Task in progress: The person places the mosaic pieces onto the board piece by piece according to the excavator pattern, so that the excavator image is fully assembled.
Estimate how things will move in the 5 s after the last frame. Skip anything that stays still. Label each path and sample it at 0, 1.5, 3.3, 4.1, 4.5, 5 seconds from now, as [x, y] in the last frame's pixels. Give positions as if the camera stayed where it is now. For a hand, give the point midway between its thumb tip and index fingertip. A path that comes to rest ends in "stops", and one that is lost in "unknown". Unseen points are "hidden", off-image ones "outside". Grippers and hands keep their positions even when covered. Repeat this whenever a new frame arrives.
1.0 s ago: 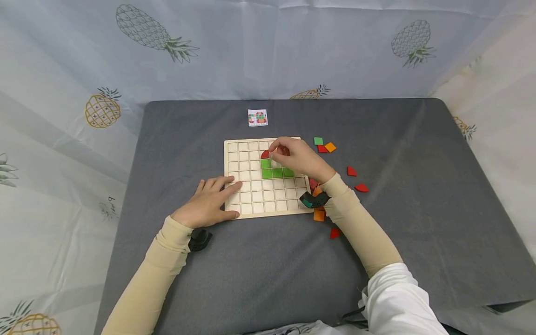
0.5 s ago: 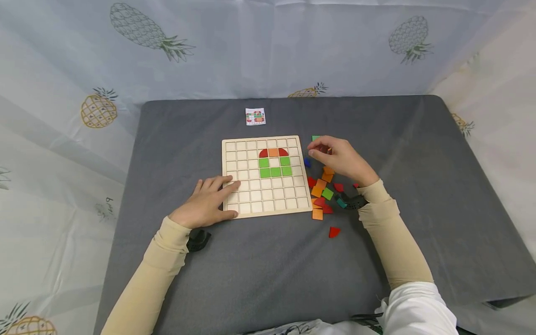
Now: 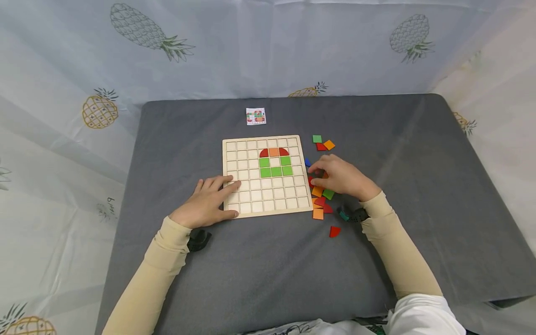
red quarter-circle tile: [312, 183] [274, 161] stops
right hand: [311, 179] [274, 159] [330, 141] [333, 144] [311, 157] [309, 158]

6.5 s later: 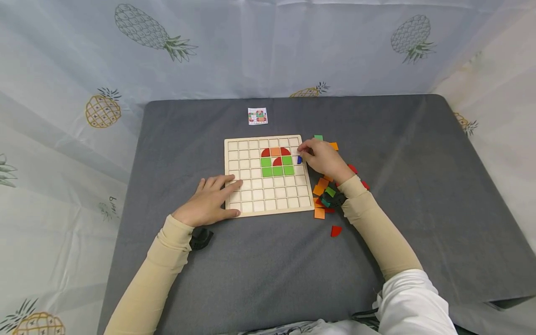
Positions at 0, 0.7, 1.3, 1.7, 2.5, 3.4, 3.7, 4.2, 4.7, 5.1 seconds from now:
peach square tile: [323, 183] [323, 183] [323, 183] [323, 183] [318, 166] [300, 169] stops
orange square tile: [329, 176] [329, 176] [329, 176] [329, 176] hidden hidden hidden hidden [329, 170] [320, 165]
right hand: [299, 155] [306, 147] [334, 145] [333, 147] [318, 165] [297, 170] [297, 171] [319, 161] [331, 169] [322, 166]

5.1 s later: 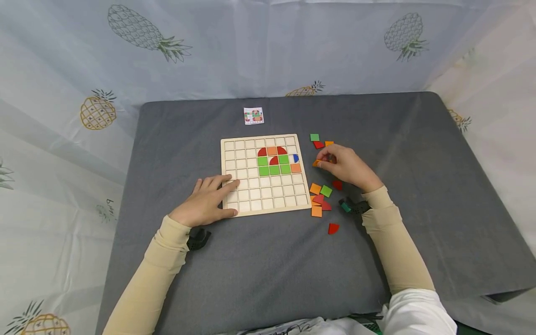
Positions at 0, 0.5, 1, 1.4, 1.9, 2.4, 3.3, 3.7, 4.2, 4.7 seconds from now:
orange square tile: [317, 164] [287, 174] [286, 177] stops
orange square tile: [333, 163] [333, 163] [333, 163] [333, 163] [334, 163] [334, 163] [324, 156] [289, 166] [276, 177] [275, 180]
right hand: [318, 164] [287, 174] [284, 176] [284, 177] [312, 157] [336, 162] [324, 156] [289, 169] [277, 182] [278, 185]

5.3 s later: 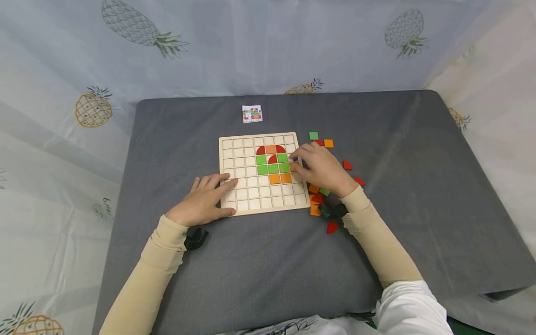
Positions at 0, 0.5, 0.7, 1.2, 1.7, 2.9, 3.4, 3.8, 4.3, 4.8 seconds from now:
orange square tile: [328, 143] [326, 147] [326, 148] [313, 157] [294, 173] [288, 188] stops
orange square tile: [314, 188] [314, 188] [314, 188] [314, 188] [314, 188] [314, 188] [314, 188] [314, 188] [311, 172] [311, 166]
right hand: [291, 163] [326, 147] [324, 150] [314, 156] [292, 176] [286, 191] [287, 188] [311, 180] [313, 170] [311, 168]

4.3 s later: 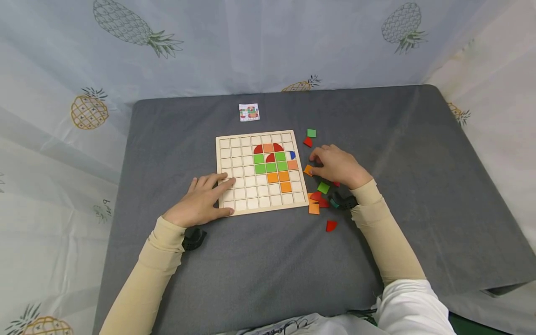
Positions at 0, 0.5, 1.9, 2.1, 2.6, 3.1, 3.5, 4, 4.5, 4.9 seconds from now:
orange square tile: [309, 170] [309, 164] [279, 179] [276, 184] [275, 187] stops
right hand: [312, 168] [309, 165] [277, 182] [274, 186] [273, 190] [272, 190] [271, 189] [292, 155] [305, 148] [308, 150]

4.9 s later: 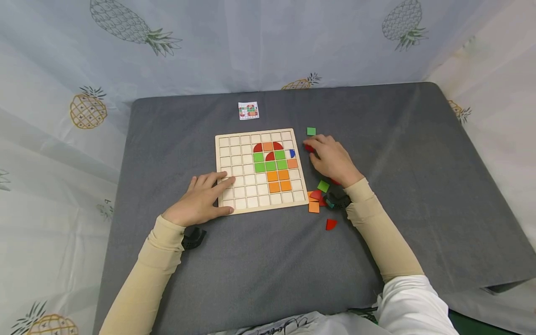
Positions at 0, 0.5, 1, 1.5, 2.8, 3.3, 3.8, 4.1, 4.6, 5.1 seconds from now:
red quarter-circle tile: [309, 148] [312, 153] [300, 156] [290, 173] stops
red quarter-circle tile: [346, 161] [346, 161] [346, 161] [346, 161] [346, 161] [345, 161] [341, 158] [338, 158] [331, 150] [322, 153]
right hand: [308, 149] [307, 153] [299, 157] [288, 172] [296, 165] [347, 155] [342, 162] [339, 161] [330, 154] [323, 155]

